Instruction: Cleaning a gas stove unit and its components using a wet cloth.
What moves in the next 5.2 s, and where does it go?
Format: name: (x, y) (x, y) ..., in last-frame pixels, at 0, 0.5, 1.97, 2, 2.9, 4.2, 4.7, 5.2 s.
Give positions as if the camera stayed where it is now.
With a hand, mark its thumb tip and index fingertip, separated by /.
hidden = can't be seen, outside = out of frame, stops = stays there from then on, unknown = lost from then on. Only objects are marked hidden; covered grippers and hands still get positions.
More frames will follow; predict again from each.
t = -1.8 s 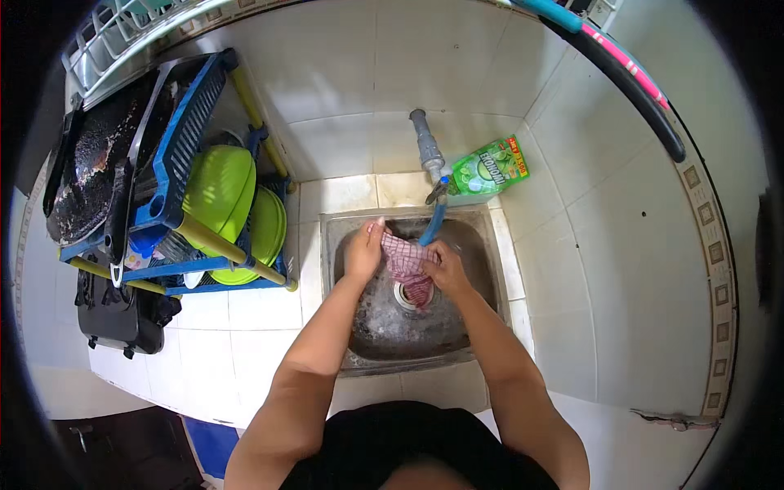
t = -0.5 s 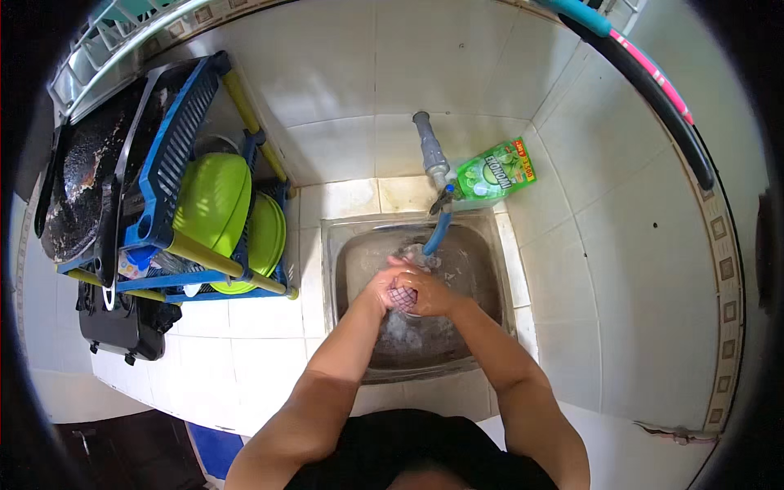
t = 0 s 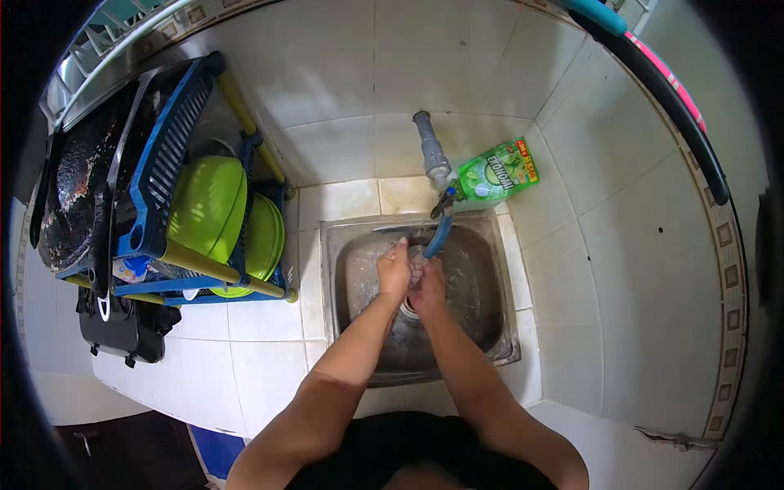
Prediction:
red and white checkered cloth: (416, 269) (414, 278) (436, 308) (437, 311) (429, 317) (194, 408) (171, 438) (133, 387)
left hand: (402, 237)/(411, 257) (431, 291)/(434, 284) (451, 307)/(447, 310) (452, 308)/(446, 310) (441, 327)/(422, 309) (169, 419)/(166, 412) (159, 432)/(143, 406) (125, 385)/(119, 379)
right hand: (426, 255)/(424, 254) (404, 240)/(404, 248) (424, 270)/(421, 267) (419, 270)/(417, 268) (411, 292)/(414, 294) (199, 405)/(192, 390) (163, 428)/(156, 418) (137, 388)/(130, 371)

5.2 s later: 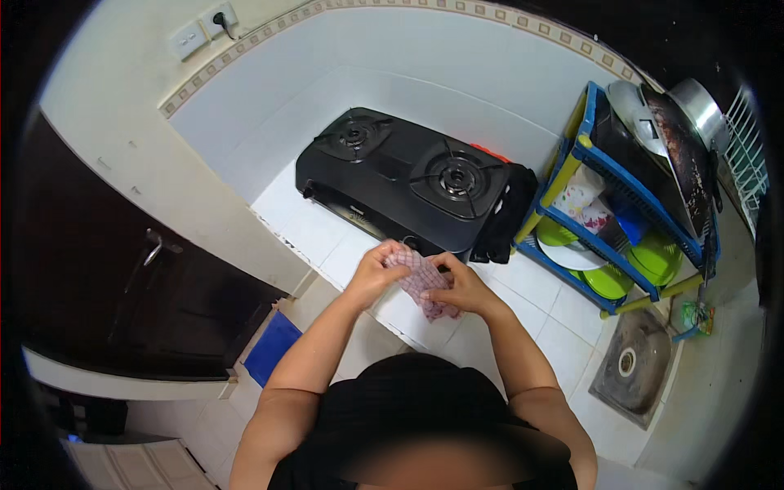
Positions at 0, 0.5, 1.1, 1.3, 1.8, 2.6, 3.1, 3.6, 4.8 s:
red and white checkered cloth: (423, 281) (399, 240) (373, 226) (370, 214) (351, 223) (338, 195) (332, 209) (352, 177) (428, 153)
left hand: (409, 270)/(407, 258) (365, 225)/(356, 213) (363, 192)/(364, 189) (370, 214)/(376, 179) (348, 212)/(378, 178) (339, 200)/(357, 193) (337, 208)/(363, 194) (357, 155)/(383, 126) (347, 161)/(348, 139)
right hand: (429, 285)/(434, 263) (450, 253)/(456, 253) (404, 218)/(419, 204) (391, 193)/(403, 175) (393, 190)/(394, 185) (356, 195)/(363, 193) (357, 201)/(368, 198) (374, 169)/(407, 152) (429, 150)/(440, 138)

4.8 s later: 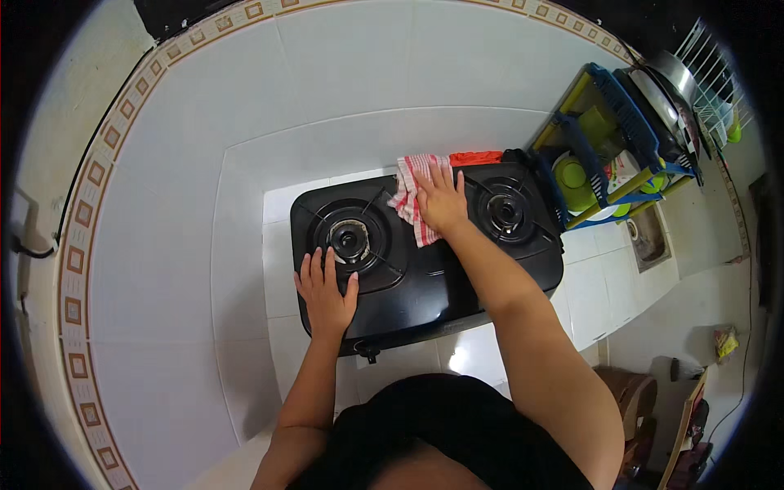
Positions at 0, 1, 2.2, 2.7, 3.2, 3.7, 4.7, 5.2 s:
red and white checkered cloth: (420, 196) (433, 243) (440, 234) (501, 285) (481, 281) (367, 310) (450, 280) (424, 206)
left hand: (354, 278)/(329, 251) (354, 290)/(335, 261) (348, 277)/(332, 253) (347, 272)/(331, 250) (302, 278)/(291, 266) (279, 315)/(286, 296) (328, 278)/(299, 265) (325, 282)/(303, 262)
right hand: (421, 192)/(419, 170) (416, 253)/(416, 223) (423, 236)/(426, 208) (499, 302)/(498, 276) (465, 290)/(480, 262) (366, 334)/(353, 307) (443, 300)/(429, 276) (406, 202)/(403, 181)

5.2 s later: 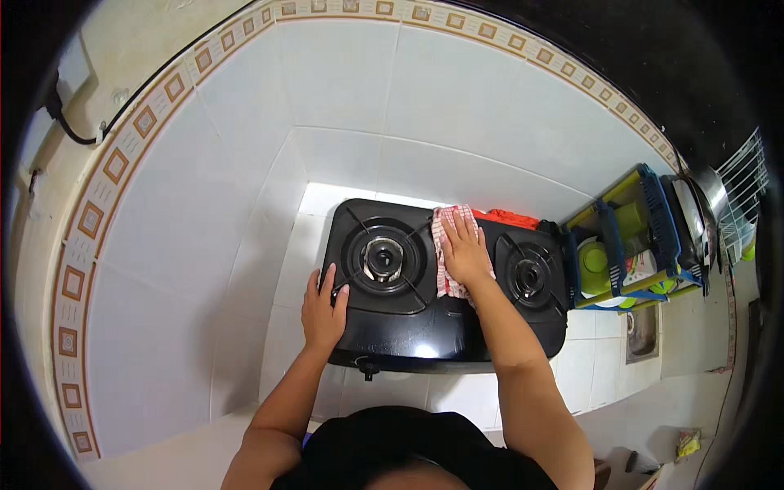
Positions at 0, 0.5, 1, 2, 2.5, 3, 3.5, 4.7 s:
red and white checkered cloth: (457, 249) (462, 236) (459, 309) (515, 369) (544, 385) (554, 375) (560, 377) (543, 379)
black burner grate: (385, 258) (385, 258) (384, 254) (551, 336) (561, 358) (584, 343) (591, 339) (579, 343)
left hand: (346, 289)/(330, 264) (353, 277)/(321, 247) (358, 265)/(350, 259) (511, 345)/(512, 313) (548, 351)/(553, 356) (566, 346)/(570, 353) (566, 343)/(575, 345) (566, 345)/(570, 337)
right hand: (443, 239)/(445, 219) (440, 229)/(466, 211) (446, 315)/(459, 288) (514, 384)/(526, 371) (532, 409)/(552, 389) (538, 396)/(561, 375) (558, 387)/(574, 365) (532, 395)/(550, 380)

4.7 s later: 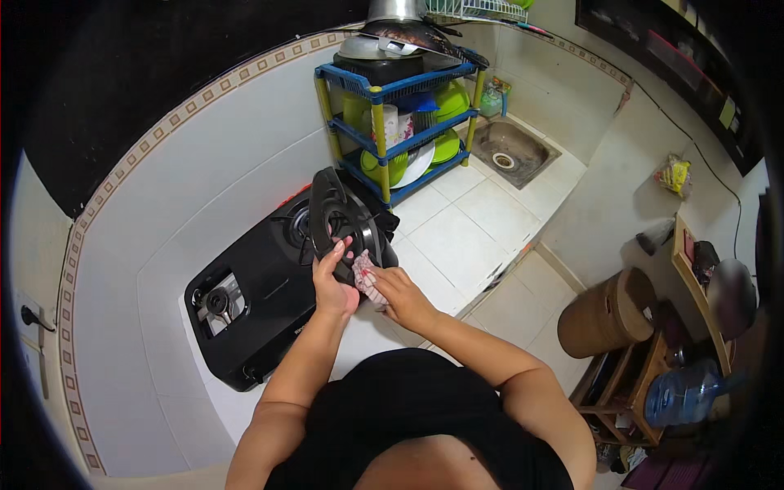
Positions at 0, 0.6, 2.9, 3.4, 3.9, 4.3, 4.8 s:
red and white checkered cloth: (369, 279) (361, 280) (373, 262) (438, 244) (370, 243) (378, 252) (381, 258)
black burner grate: (347, 229) (353, 227) (335, 243) (336, 253) (335, 222) (333, 242) (340, 245)
left hand: (331, 242)/(337, 233) (328, 248)/(338, 237) (308, 255)/(324, 242) (293, 246)/(319, 238) (353, 264)/(331, 229) (313, 250)/(329, 241) (318, 251)/(335, 241)
right hand: (385, 299)/(369, 275) (377, 306)/(365, 292) (391, 281)/(374, 269) (449, 241)/(437, 222) (378, 257)/(375, 237) (396, 265)/(379, 254) (392, 270)/(379, 258)

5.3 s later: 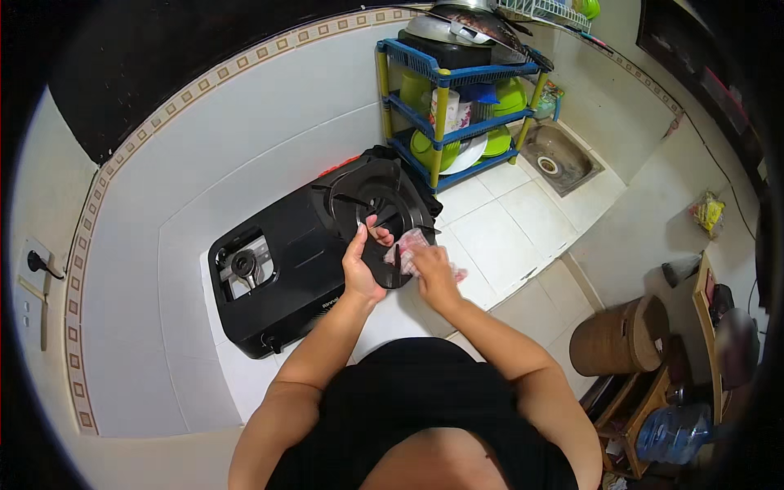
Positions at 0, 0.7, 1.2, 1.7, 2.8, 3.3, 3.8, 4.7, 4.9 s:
red and white checkered cloth: (412, 251) (427, 282) (379, 251) (357, 265) (375, 235) (333, 254) (326, 261) (333, 241) (349, 239)
black burner grate: (381, 223) (356, 235) (348, 280) (321, 291) (318, 286) (330, 297) (336, 297) (309, 266) (298, 264)
left hand: (357, 226)/(374, 217) (326, 236)/(347, 230) (308, 265)/(334, 261) (280, 284)/(308, 274) (289, 291)/(310, 270) (301, 299)/(319, 290) (302, 302)/(330, 282) (283, 277)/(299, 251) (269, 276)/(289, 246)
right hand: (420, 272)/(411, 259) (445, 274)/(425, 264) (394, 255)/(376, 248) (378, 269)/(351, 264) (386, 236)/(370, 219) (344, 252)/(327, 251) (329, 260)/(316, 261) (346, 238)/(330, 227) (365, 249)/(343, 241)

